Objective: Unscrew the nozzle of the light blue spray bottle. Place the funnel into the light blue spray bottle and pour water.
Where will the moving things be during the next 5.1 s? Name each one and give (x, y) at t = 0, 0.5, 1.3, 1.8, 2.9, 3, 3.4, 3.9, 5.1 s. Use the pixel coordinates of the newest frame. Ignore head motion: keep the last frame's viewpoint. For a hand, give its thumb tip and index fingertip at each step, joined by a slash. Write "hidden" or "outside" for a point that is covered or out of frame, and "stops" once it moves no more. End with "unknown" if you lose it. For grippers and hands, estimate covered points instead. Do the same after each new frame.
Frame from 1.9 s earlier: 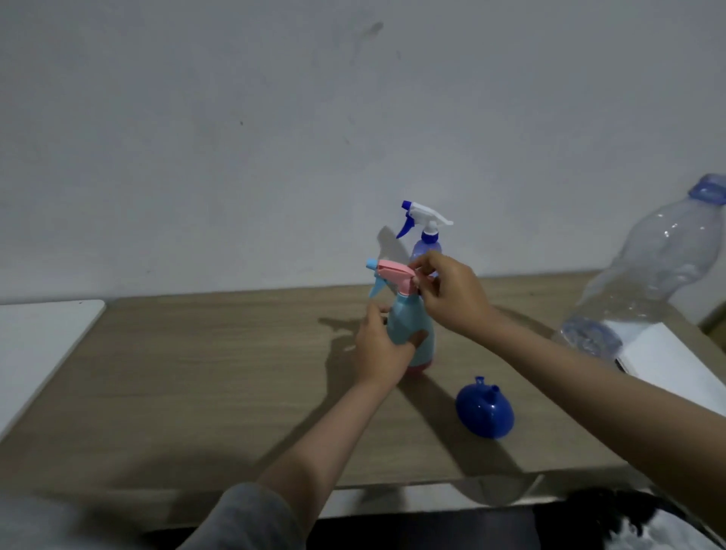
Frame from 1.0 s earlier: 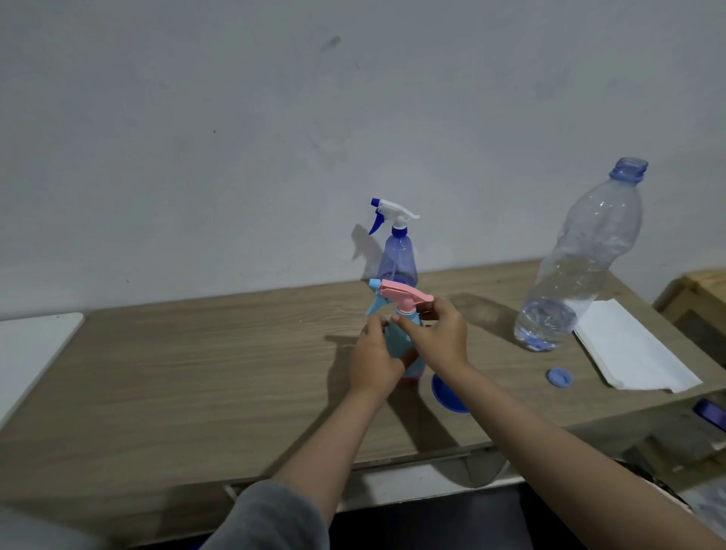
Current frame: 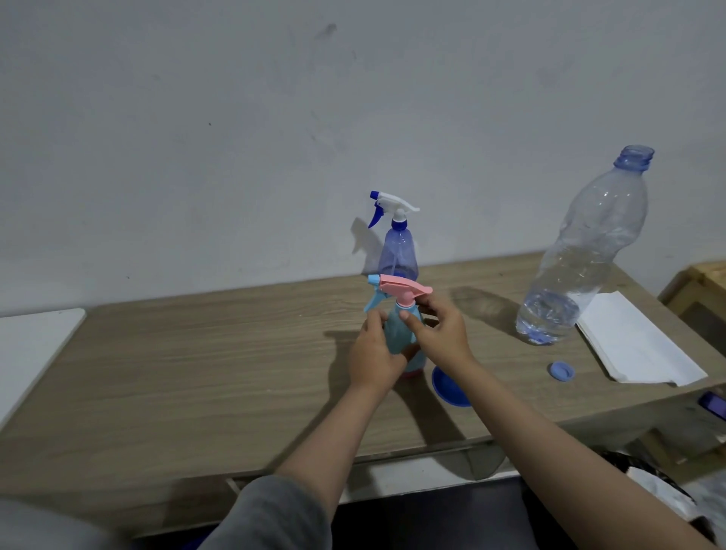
pink and blue spray nozzle: (399, 290) (399, 289) (400, 289) (396, 288) (418, 221) (435, 188) (468, 231) (471, 325) (502, 323)
blue funnel: (449, 388) (449, 388) (449, 388) (449, 388) (449, 388) (449, 388) (449, 388) (449, 388) (482, 327)
left hand: (403, 351)/(391, 326) (414, 346)/(391, 324) (412, 349)/(390, 325) (413, 348)/(390, 323) (421, 347)/(388, 323) stops
right hand: (401, 313)/(406, 298) (400, 314)/(415, 299) (401, 312)/(422, 292) (404, 309)/(410, 283) (414, 248)/(434, 221) (430, 219)/(452, 191) (471, 248)/(475, 227) (475, 334)/(478, 320) (474, 332)/(471, 289)

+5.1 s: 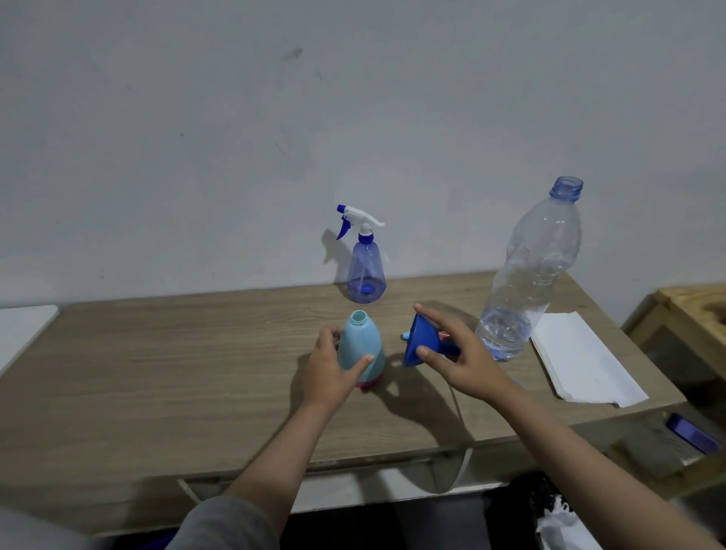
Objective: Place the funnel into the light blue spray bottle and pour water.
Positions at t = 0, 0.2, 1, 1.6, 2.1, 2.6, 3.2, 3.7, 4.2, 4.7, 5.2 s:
blue funnel: (424, 341) (411, 321) (359, 302) stops
large clear water bottle: (531, 271) (531, 271) (531, 271) (531, 271) (531, 271) (526, 270) (515, 249) (484, 322) (506, 358) (515, 351) (522, 342)
left hand: (375, 356)/(344, 333) (373, 357)/(344, 334) (376, 353)/(343, 332) (374, 354)/(341, 335) (388, 336)/(324, 298) (380, 309)/(344, 285) (381, 315)/(345, 287) stops
right hand: (417, 346)/(417, 304) (411, 330)/(426, 300) (354, 328)/(379, 294) (355, 317)/(375, 290) (413, 311)/(436, 286) (507, 256)/(571, 215) (488, 225)/(545, 170) (418, 286)/(417, 209) (416, 338)/(386, 274) (418, 341)/(383, 281) (424, 336)/(381, 281)

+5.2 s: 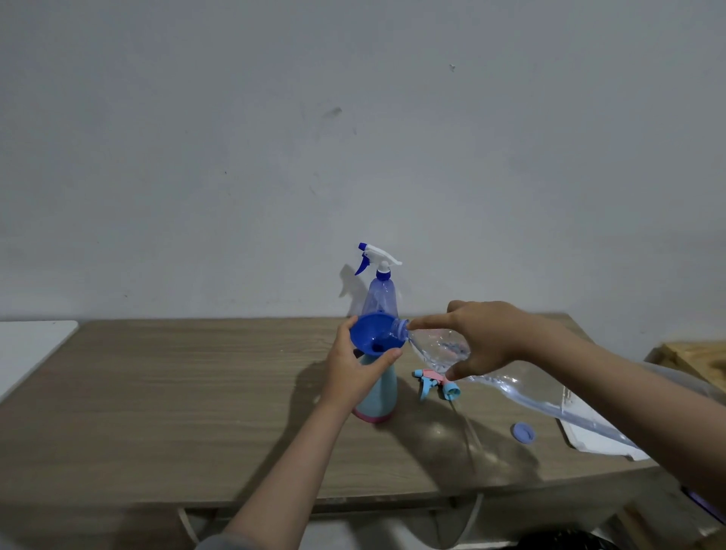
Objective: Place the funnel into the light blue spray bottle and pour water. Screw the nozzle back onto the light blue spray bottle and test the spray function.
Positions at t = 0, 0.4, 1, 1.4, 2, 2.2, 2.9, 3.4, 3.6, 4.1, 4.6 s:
blue funnel: (377, 336) (377, 335) (377, 334) (376, 333) (378, 334) (378, 334) (371, 326) (434, 396) (423, 432) (412, 440) (412, 440)
large clear water bottle: (539, 383) (537, 390) (513, 343) (524, 299) (522, 321) stops
left hand: (401, 351)/(367, 317) (400, 350)/(365, 315) (400, 351)/(366, 318) (400, 351)/(366, 317) (401, 350)/(367, 318) (401, 349)/(368, 318) (388, 383)/(362, 360) stops
right hand: (443, 372)/(403, 317) (438, 376)/(403, 314) (458, 306)/(474, 228) (494, 275)/(541, 223) (498, 305)/(560, 260) (490, 304)/(535, 268) (361, 350)/(355, 303) (416, 407)/(441, 380) (399, 443)/(430, 423) (426, 412)/(445, 403) (442, 389)/(453, 381)

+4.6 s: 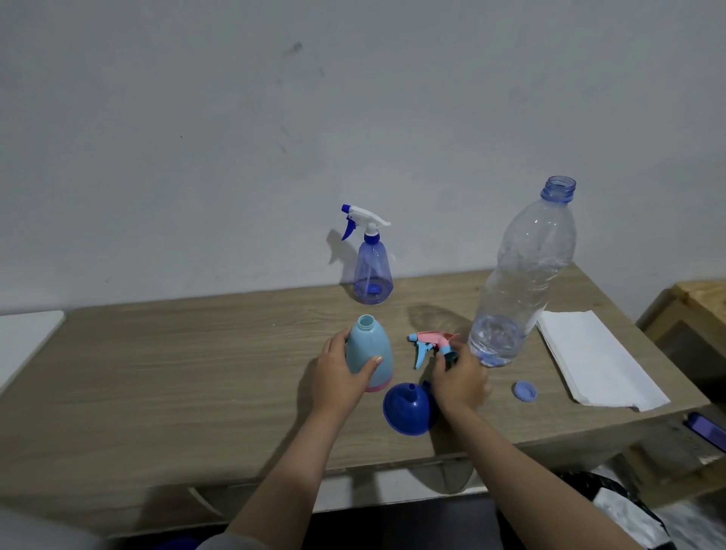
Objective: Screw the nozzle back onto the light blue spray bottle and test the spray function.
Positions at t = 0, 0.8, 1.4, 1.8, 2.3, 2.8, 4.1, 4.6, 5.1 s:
pink and blue spray nozzle: (432, 342) (417, 268) (394, 226) (365, 286) (356, 308) (370, 301) stops
right hand: (440, 353)/(451, 343) (419, 297)/(450, 268) (387, 259)/(426, 234) (364, 310)/(389, 284) (356, 330)/(375, 301) (362, 336)/(377, 322) (356, 331)/(373, 316) (361, 329)/(370, 315) (355, 329)/(369, 316)

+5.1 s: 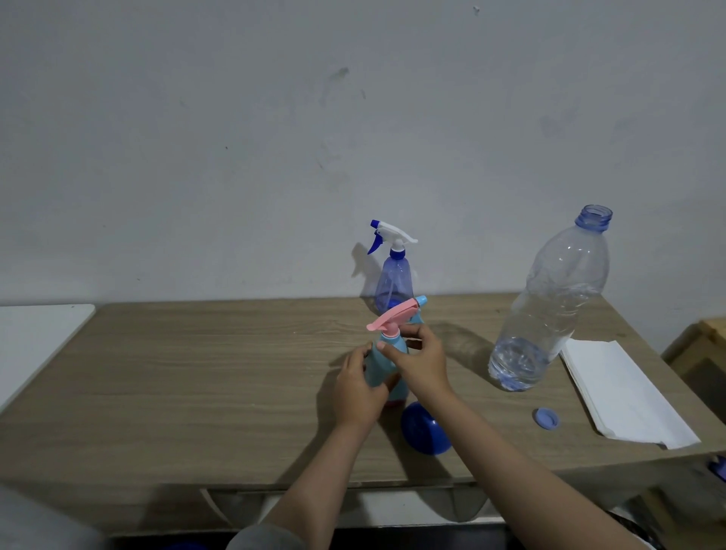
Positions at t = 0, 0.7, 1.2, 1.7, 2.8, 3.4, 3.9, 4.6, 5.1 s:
light blue spray bottle: (385, 369) (383, 366) (380, 365) (381, 383) (316, 515) (391, 500) (371, 434) (341, 342) (328, 285)
pink and blue spray nozzle: (395, 315) (396, 315) (396, 316) (395, 321) (259, 432) (353, 409) (353, 342) (325, 270) (313, 239)
left hand: (395, 374)/(374, 349) (394, 380)/(373, 350) (385, 378)/(375, 351) (376, 401)/(361, 370) (213, 496)/(174, 481) (243, 473)/(199, 442) (319, 418)/(280, 382) (361, 351)/(320, 322) (335, 288)/(310, 275)
right hand: (380, 341)/(394, 329) (381, 341)/(393, 326) (381, 341)/(403, 331) (379, 317)/(393, 312) (250, 445)/(256, 460) (347, 421)/(349, 434) (335, 350)/(338, 346) (318, 266)/(326, 265) (320, 244)/(317, 234)

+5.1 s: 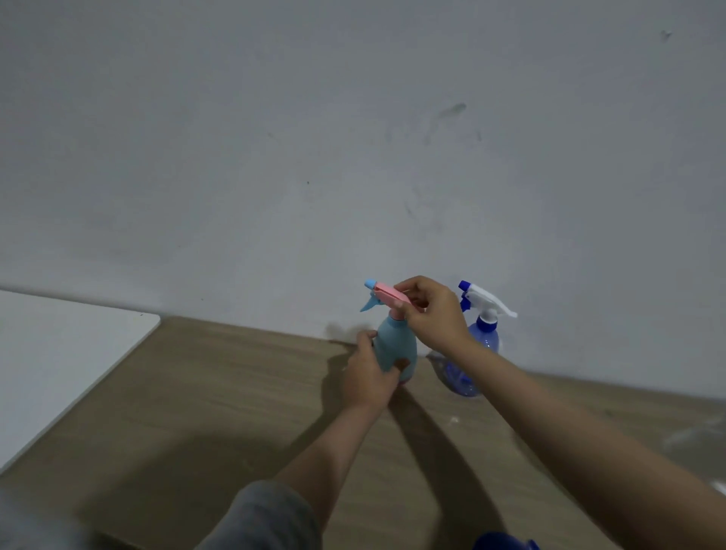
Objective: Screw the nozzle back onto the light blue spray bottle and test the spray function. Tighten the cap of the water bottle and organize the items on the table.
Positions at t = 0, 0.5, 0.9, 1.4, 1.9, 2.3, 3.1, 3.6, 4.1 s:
large clear water bottle: (701, 454) (701, 454) (701, 454) (701, 454) (718, 444) (714, 442) (708, 440) (703, 438) (701, 436)
left hand: (406, 358)/(378, 336) (401, 353)/(376, 335) (412, 374)/(380, 348) (553, 478)/(522, 417) outside/(660, 419) outside/(674, 429) outside/(685, 430) outside/(680, 430) outside/(681, 427)
right hand: (396, 304)/(394, 293) (390, 301)/(391, 289) (420, 341)/(422, 320) (579, 529)/(575, 518) outside outside outside outside outside

